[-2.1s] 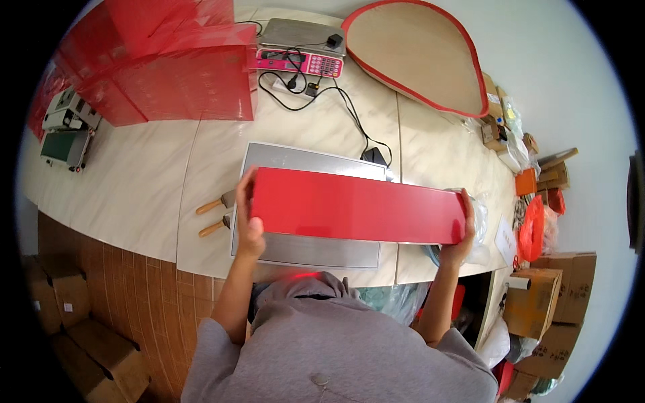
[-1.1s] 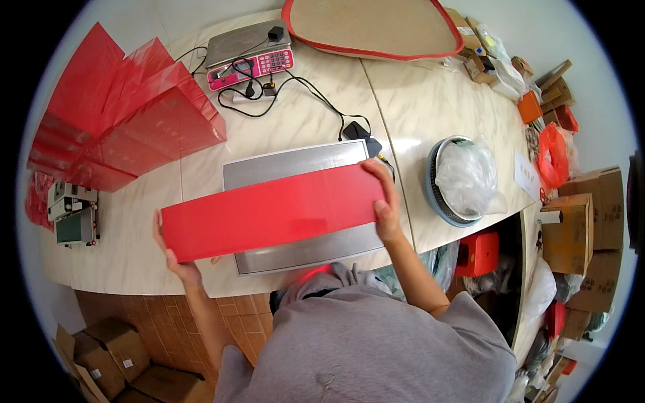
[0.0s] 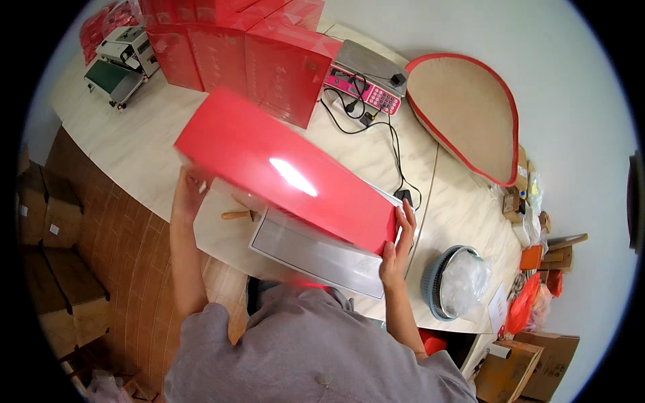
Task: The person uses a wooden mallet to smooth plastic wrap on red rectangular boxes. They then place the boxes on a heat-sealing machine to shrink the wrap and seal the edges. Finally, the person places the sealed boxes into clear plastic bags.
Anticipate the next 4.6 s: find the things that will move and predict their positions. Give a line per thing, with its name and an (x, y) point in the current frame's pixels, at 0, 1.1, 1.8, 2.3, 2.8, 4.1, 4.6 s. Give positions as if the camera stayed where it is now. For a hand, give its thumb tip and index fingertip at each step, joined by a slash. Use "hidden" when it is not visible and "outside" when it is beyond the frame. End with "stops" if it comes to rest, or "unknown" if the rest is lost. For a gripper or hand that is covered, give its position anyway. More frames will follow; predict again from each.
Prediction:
red shrink-wrapped tea box: (292, 176) (414, 216) (429, 225) (430, 224) (400, 212) (379, 188) (419, 203)
left hand: (190, 164)/(198, 168) (377, 197)/(365, 146) (374, 186)/(364, 141) (375, 185)/(363, 139) (300, 207)/(319, 176) (307, 154)/(314, 147) (355, 126)/(367, 129)
right hand: (386, 241)/(398, 206) (409, 278)/(425, 247) (484, 268)/(490, 227) (483, 270)/(489, 230) (411, 282)/(419, 252) (431, 234)/(429, 198) (511, 213)/(485, 178)

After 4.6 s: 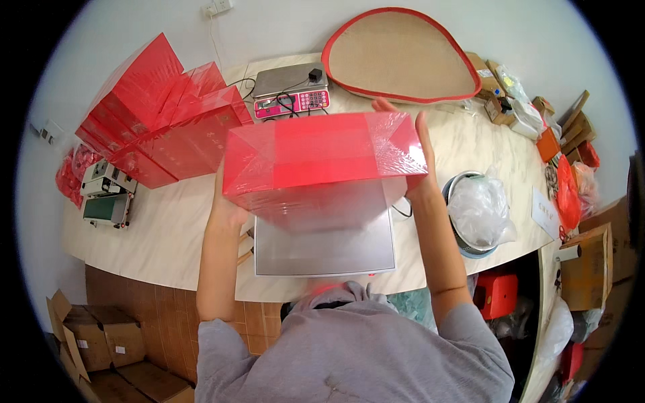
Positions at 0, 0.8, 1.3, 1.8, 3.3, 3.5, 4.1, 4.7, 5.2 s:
red shrink-wrapped tea box: (322, 166) (327, 184) (324, 183) (336, 189) (329, 194) (318, 169) (328, 177) (336, 180) (391, 181)
left hand: (234, 148)/(253, 141) (228, 198)/(237, 142) (257, 219)/(251, 171) (268, 232)/(266, 199) (264, 234)/(273, 220) (272, 218)/(272, 208) (238, 176)/(251, 166) (235, 219)/(262, 213) (315, 236)/(310, 190)
right hand: (425, 111)/(381, 102) (433, 162)/(408, 132) (409, 215)/(419, 155) (384, 241)/(377, 233) (378, 240)/(378, 221) (372, 204)/(372, 174) (410, 126)/(372, 126) (409, 196)/(397, 191) (463, 201)/(449, 185)

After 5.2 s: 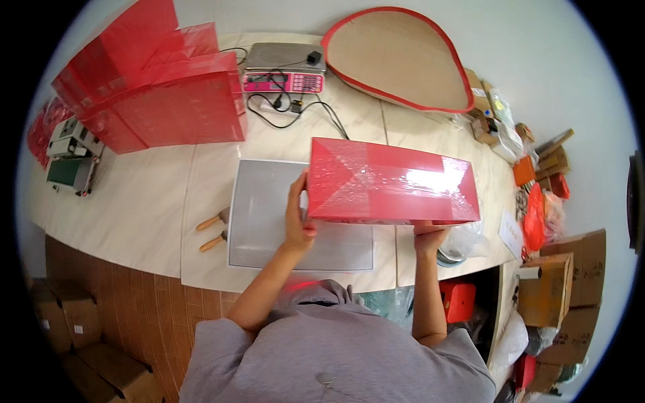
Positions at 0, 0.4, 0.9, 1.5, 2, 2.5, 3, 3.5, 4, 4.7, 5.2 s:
red shrink-wrapped tea box: (391, 184) (310, 184) (304, 177) (303, 178) (295, 211) (300, 214) (302, 205) (306, 202) (308, 214) (301, 206) (317, 189)
left hand: (310, 232)/(302, 179) (222, 233)/(229, 188) (215, 230)/(226, 198) (288, 250)/(288, 234) (284, 258)/(291, 253) (230, 220)/(224, 206) (237, 200)/(233, 193) (246, 196)/(242, 189) (245, 212)/(238, 199) (237, 202)/(236, 197) (194, 190)/(219, 178)
right hand: (453, 215)/(440, 196) (389, 208)/(372, 203) (397, 213)/(375, 184) (377, 107)/(360, 120) (284, 153)/(289, 155) (371, 200)/(378, 189) (370, 209)/(368, 207) (377, 204)/(374, 197) (382, 217)/(380, 207) (370, 209)/(367, 203) (423, 203)/(406, 194)

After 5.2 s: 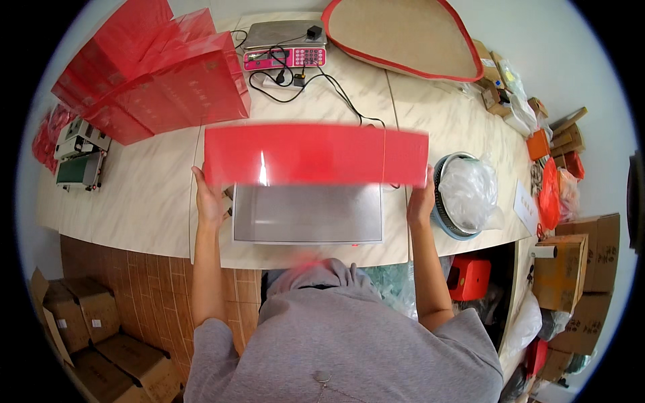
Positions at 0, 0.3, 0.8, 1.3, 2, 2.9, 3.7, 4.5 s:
red shrink-wrapped tea box: (316, 156) (314, 178) (327, 199) (347, 185) (280, 188) (310, 189) (310, 205) (318, 199)
left hand: (193, 167)/(218, 154) (214, 198)/(234, 187) (254, 189)/(252, 185) (269, 176)/(272, 173) (201, 177)/(210, 177) (239, 184)/(233, 171) (228, 193)/(234, 186) (245, 194)/(245, 187)
right hand: (430, 169)/(413, 160) (412, 193)/(394, 187) (410, 198)/(394, 196) (430, 178)/(419, 181) (359, 177)/(351, 180) (388, 185)/(387, 176) (394, 193)/(393, 180) (394, 199)/(391, 195)

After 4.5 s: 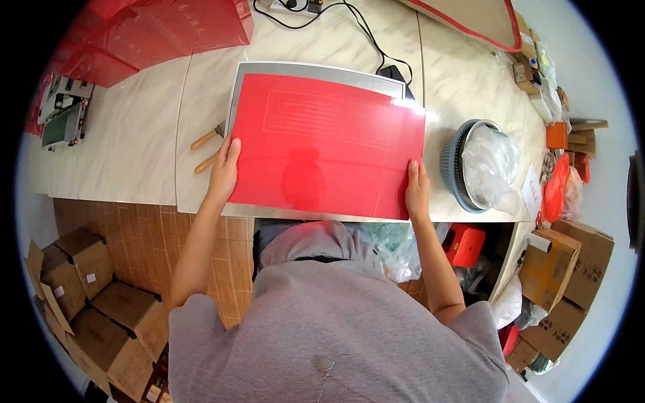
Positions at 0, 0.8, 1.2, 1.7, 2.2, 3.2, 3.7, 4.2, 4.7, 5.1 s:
red shrink-wrapped tea box: (326, 146) (319, 154) (314, 178) (315, 170) (312, 202) (103, 180) (107, 164) stops
clear plastic bag: hidden hidden hidden hidden hidden hidden hidden hidden (488, 176) (537, 224)
left hand: (237, 136)/(238, 126) (176, 190)/(201, 170) (216, 220)/(223, 199) (223, 207)/(237, 200) (222, 232)/(231, 224) (175, 244)/(184, 225) (204, 254)/(209, 246) (194, 192)/(199, 180) (273, 158)/(280, 156) (316, 163)/(316, 149)
right hand: (413, 159)/(409, 152) (447, 197)/(426, 183) (409, 217)/(401, 209) (406, 202)/(389, 195) (398, 236)/(384, 229) (91, 196)/(66, 172) (107, 161)/(83, 152) (474, 180)/(477, 175) (479, 180)/(480, 184) (538, 258)/(535, 254)

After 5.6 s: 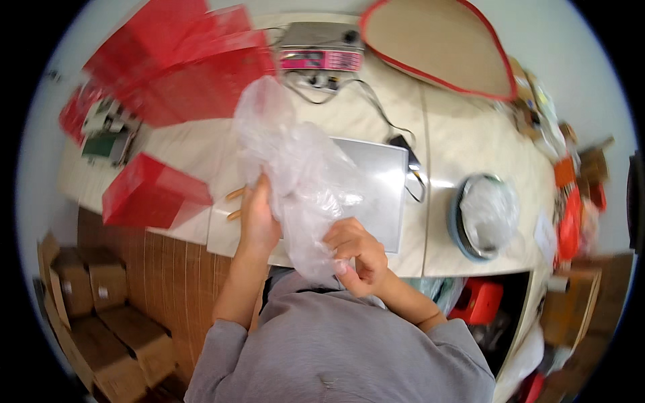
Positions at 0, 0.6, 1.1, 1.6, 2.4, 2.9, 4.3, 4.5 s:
clear plastic bag: (300, 181) (144, 234) (120, 247) (103, 257) (122, 242) (148, 237) (156, 206) (158, 205)
left hand: (266, 169)/(276, 154) (140, 242)/(143, 229) (101, 256)/(106, 248) (83, 249)/(94, 250) (130, 266)/(134, 250) (124, 252)/(136, 247) (125, 220)/(132, 210) (121, 215)/(128, 205)
right hand: (335, 263)/(336, 260) (145, 216)/(141, 202) (108, 228)/(93, 196) (110, 244)/(102, 234) (109, 216)/(118, 216) (169, 161)/(163, 170) (185, 146)/(180, 152) (194, 147)/(189, 153)

